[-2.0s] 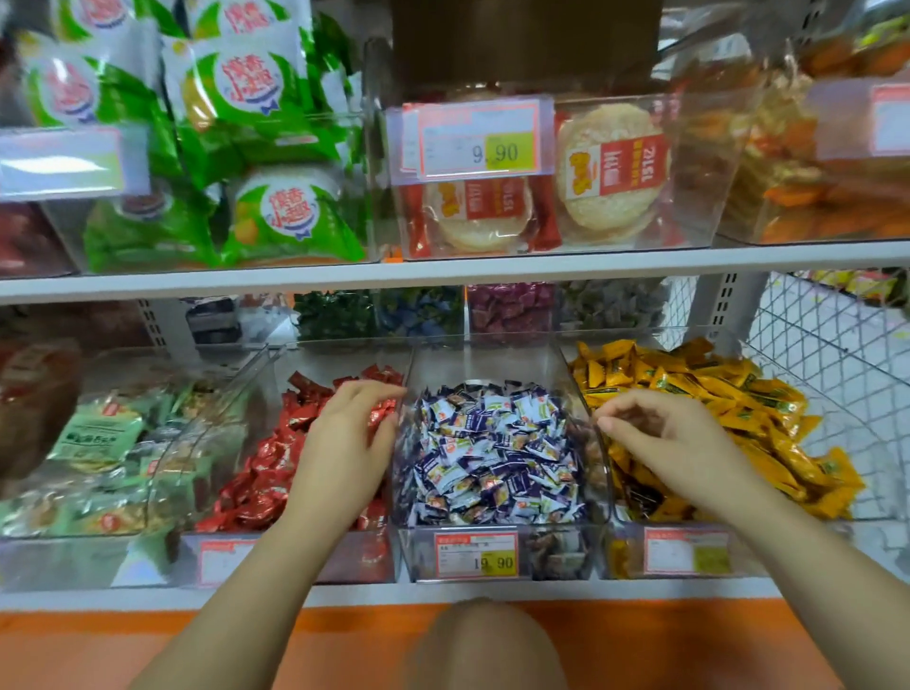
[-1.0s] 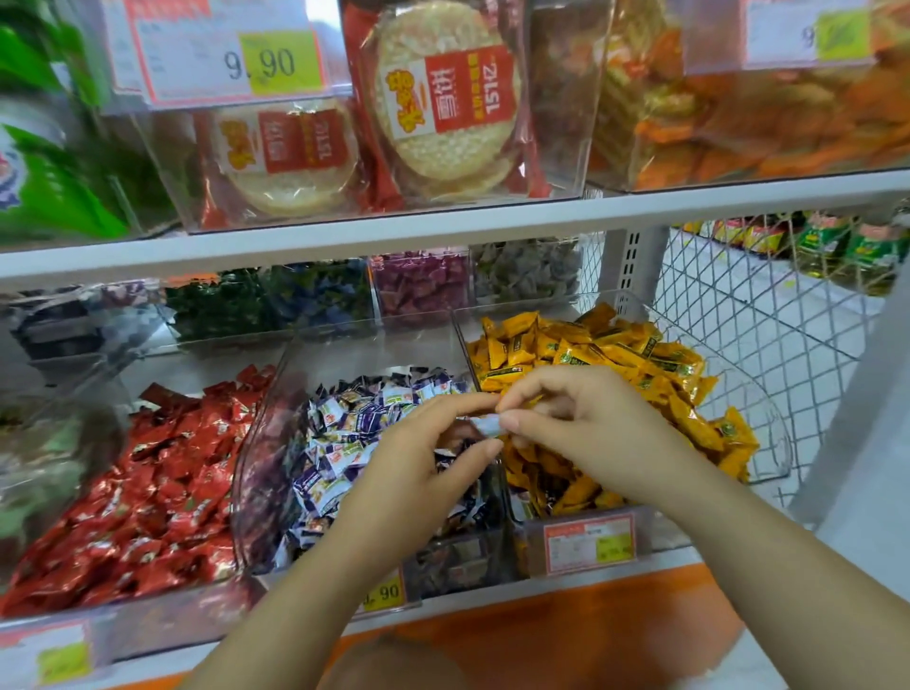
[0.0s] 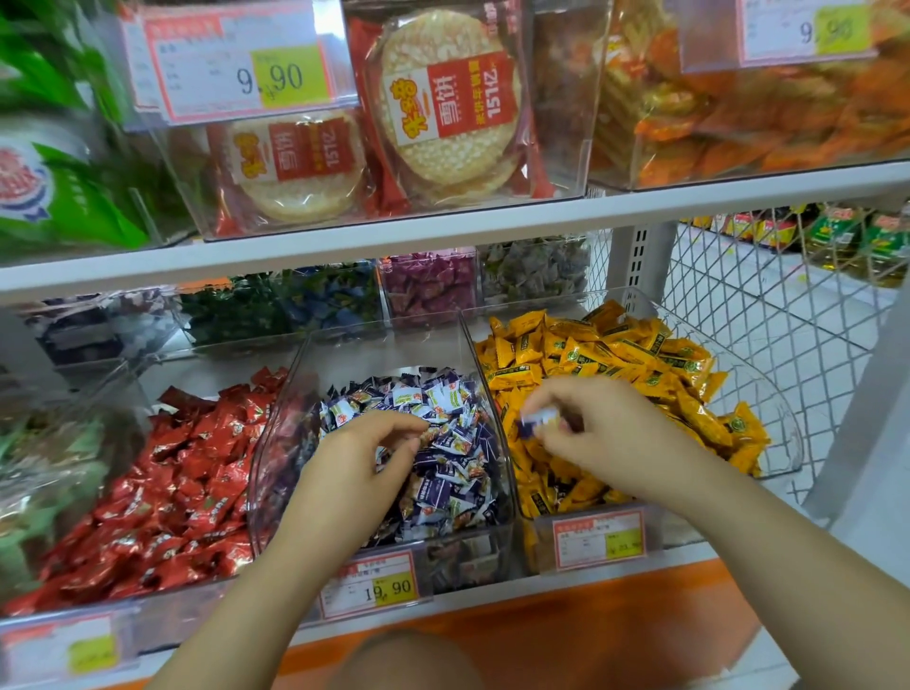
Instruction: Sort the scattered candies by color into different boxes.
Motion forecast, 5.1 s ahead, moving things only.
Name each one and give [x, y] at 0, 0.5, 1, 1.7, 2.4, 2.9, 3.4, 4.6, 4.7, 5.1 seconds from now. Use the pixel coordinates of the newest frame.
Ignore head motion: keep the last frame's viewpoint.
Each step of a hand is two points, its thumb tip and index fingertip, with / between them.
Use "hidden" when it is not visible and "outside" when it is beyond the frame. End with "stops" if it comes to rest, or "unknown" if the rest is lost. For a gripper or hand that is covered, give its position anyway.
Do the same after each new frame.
left hand: [414, 437]/[431, 421] [436, 424]/[454, 414] [495, 432]/[519, 424] [570, 489]/[593, 476] [589, 501]/[619, 508] [613, 522]/[619, 497] [608, 513]/[629, 498] [694, 446]/[718, 427] [730, 468]/[752, 454] [680, 482]/[684, 477]
right hand: [534, 424]/[512, 418] [503, 405]/[475, 388] [570, 551]/[545, 500] [627, 482]/[619, 480] [637, 481]/[620, 478] [638, 476]/[627, 480] [636, 475]/[634, 482] [762, 416]/[759, 405] [773, 433]/[768, 421] [744, 467]/[725, 453]

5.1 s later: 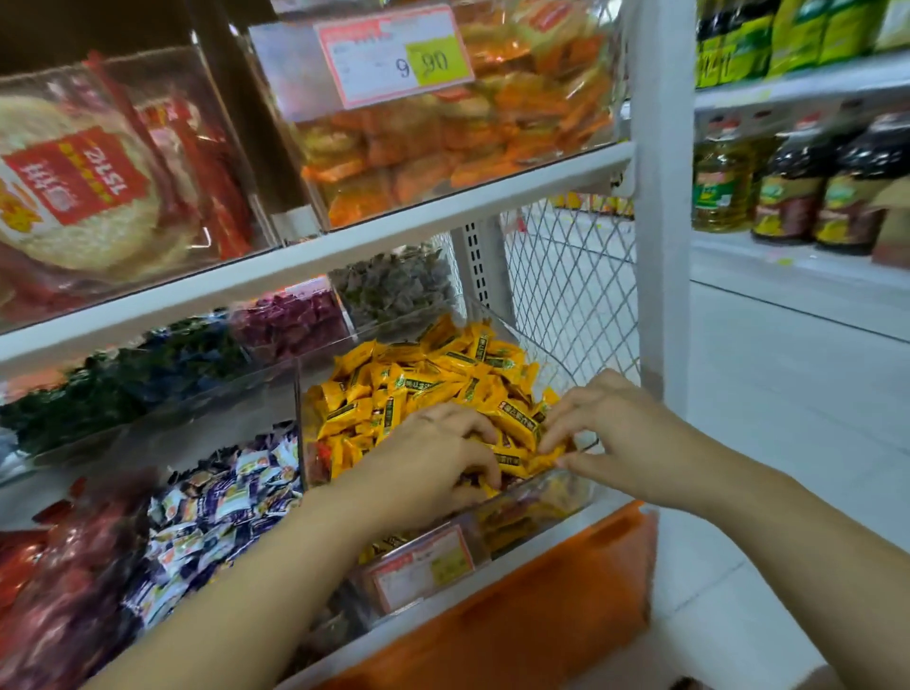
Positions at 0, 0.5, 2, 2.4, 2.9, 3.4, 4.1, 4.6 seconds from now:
purple and white wrapped candy: hidden hidden hidden [441, 490] [426, 491] [327, 454] hidden hidden
left hand: [495, 486]/[502, 478] [444, 491]/[467, 477] [421, 490]/[467, 467] [424, 499]/[470, 483] [411, 471]/[445, 471] [302, 451]/[323, 439] [242, 463]/[258, 445] [506, 474]/[530, 454]
right hand: [543, 456]/[527, 446] [502, 456]/[477, 465] [442, 492]/[433, 479] [461, 523]/[434, 496] [457, 512]/[433, 493] [350, 503]/[339, 462] [378, 477]/[357, 461] [544, 472]/[526, 480]

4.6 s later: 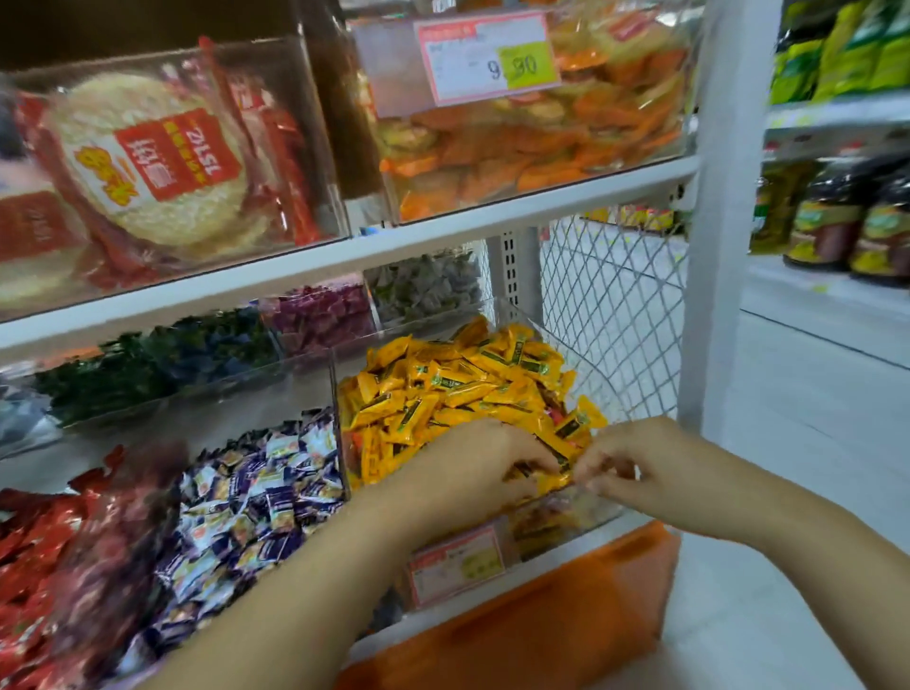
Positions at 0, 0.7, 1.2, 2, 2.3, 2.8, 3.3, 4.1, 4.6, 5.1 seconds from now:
purple and white wrapped candy: hidden [570, 472] [570, 472] [570, 472] [582, 467] [599, 465] [498, 435] hidden hidden hidden
left hand: [542, 479]/[566, 461] [490, 495]/[503, 490] [547, 465]/[573, 449] [553, 455]/[593, 439] [568, 442]/[599, 444] [606, 477]/[618, 460] [498, 438]/[513, 433] [339, 436]/[362, 418] [522, 484]/[546, 479] [524, 485]/[565, 472]
right hand: [580, 480]/[564, 487] [585, 466]/[536, 430] [601, 432]/[558, 432] [620, 431]/[590, 436] [620, 430]/[588, 433] [630, 426]/[597, 432] [547, 417]/[515, 421] [470, 430]/[438, 436] [589, 448]/[574, 455] [585, 470]/[552, 468]

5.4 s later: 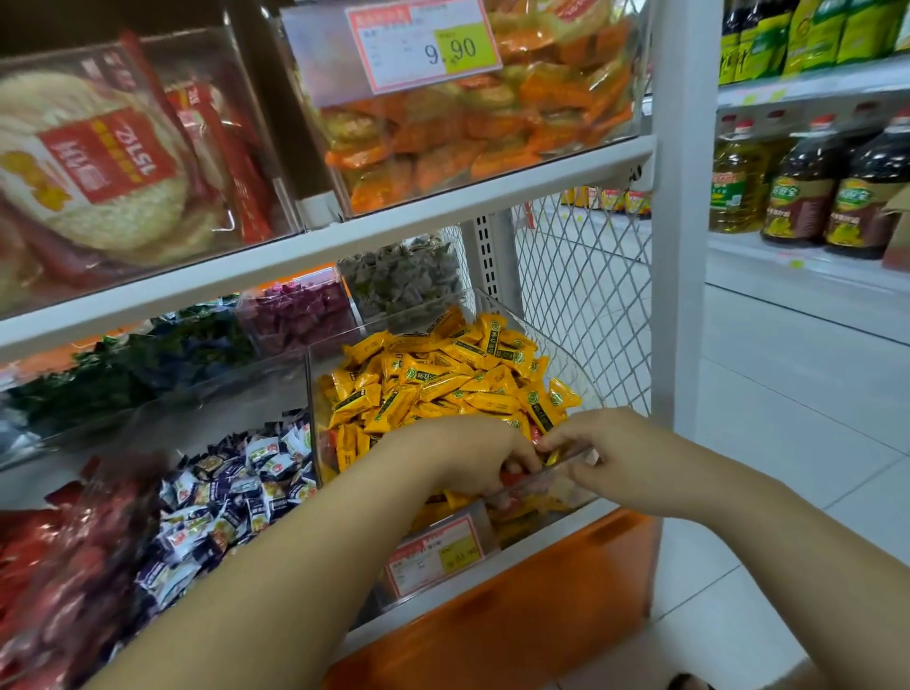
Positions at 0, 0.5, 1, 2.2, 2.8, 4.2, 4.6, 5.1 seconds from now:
red wrapped candy: [509, 479] [509, 472] [469, 449] [15, 544] hidden hidden hidden hidden
red wrapped candy: [535, 434] [540, 436] [530, 436] [3, 568] hidden hidden hidden hidden
left hand: [507, 497]/[545, 472] [508, 478]/[531, 474] [461, 442]/[482, 428] outside outside [354, 447]/[374, 427] [353, 455]/[351, 405] [342, 462]/[337, 397]
right hand: [561, 454]/[523, 440] [561, 447]/[521, 406] [527, 432]/[537, 447] [65, 537]/[62, 489] [28, 576]/outside [402, 478]/[372, 447] [392, 421]/[371, 402] [392, 412]/[372, 388]

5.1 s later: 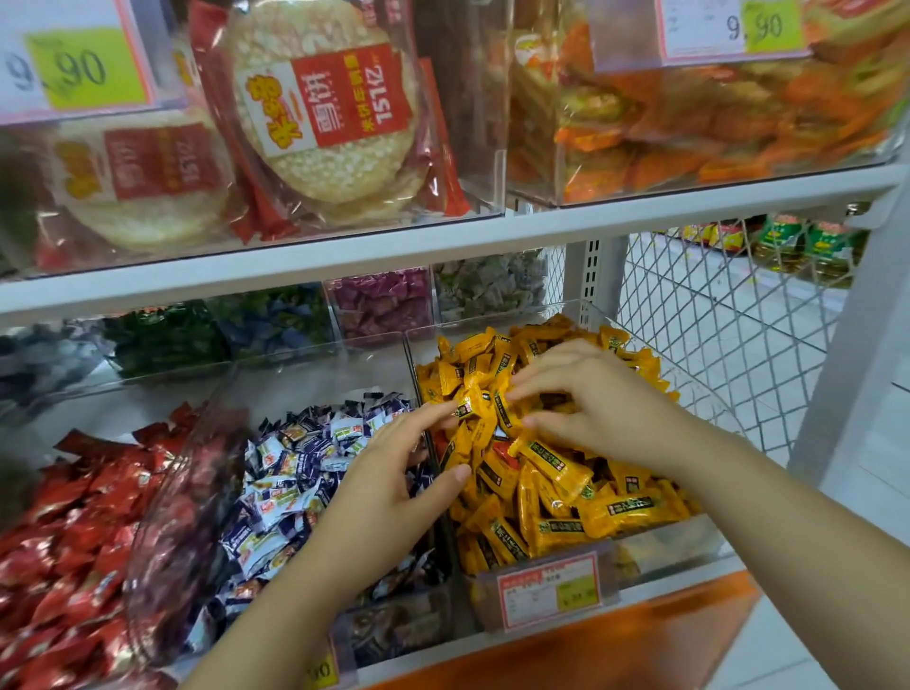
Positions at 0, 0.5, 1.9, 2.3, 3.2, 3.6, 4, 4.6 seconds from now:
red wrapped candy: [503, 452] [503, 452] [373, 409] [370, 410] [90, 454] hidden hidden hidden
left hand: [472, 471]/[470, 398] [471, 469]/[473, 411] [374, 427]/[376, 404] [371, 428]/[370, 403] [98, 455]/[95, 440] [189, 430]/[194, 388] [443, 433]/[464, 416] [442, 437]/[467, 431]
right hand: [513, 423]/[492, 392] [512, 463]/[498, 449] [437, 446]/[423, 421] [433, 427]/[428, 399] [395, 456]/[383, 443] [430, 428]/[412, 419] [511, 432]/[496, 404] [484, 488]/[452, 468]

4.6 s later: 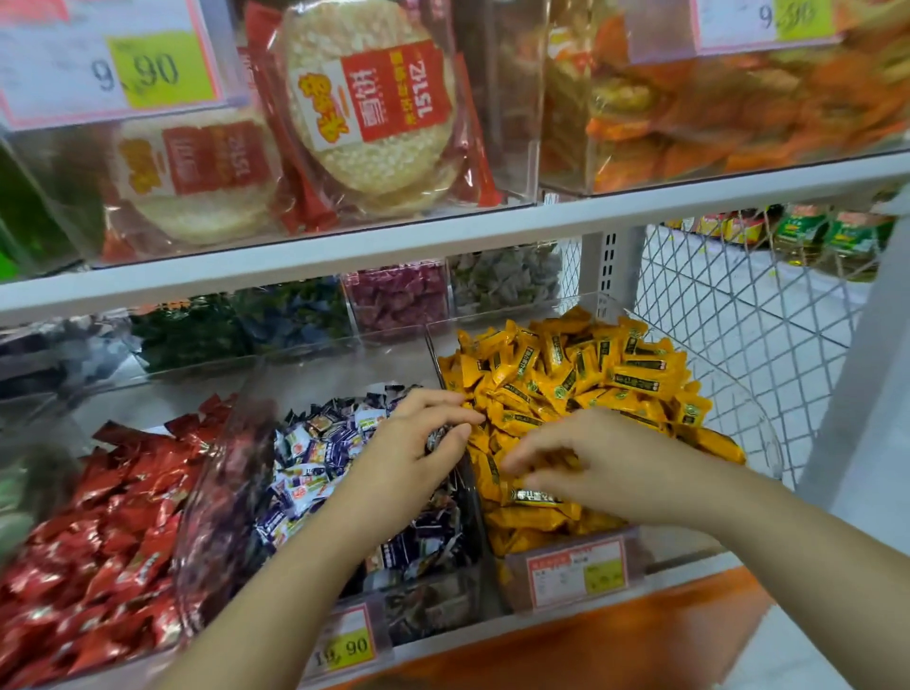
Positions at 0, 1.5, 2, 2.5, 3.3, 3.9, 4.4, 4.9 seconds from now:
left hand: [470, 423]/[495, 418] [385, 394]/[397, 369] [418, 411]/[440, 391] [445, 443]/[475, 412] [441, 449]/[474, 410] [441, 451]/[475, 408] [385, 407]/[408, 388] [425, 402]/[451, 394]
right hand: [513, 472]/[480, 454] [491, 345]/[485, 354] [457, 452]/[448, 414] [526, 440]/[502, 427] [495, 459]/[494, 453] [457, 439]/[473, 443] [446, 351]/[443, 354] [539, 341]/[532, 335]

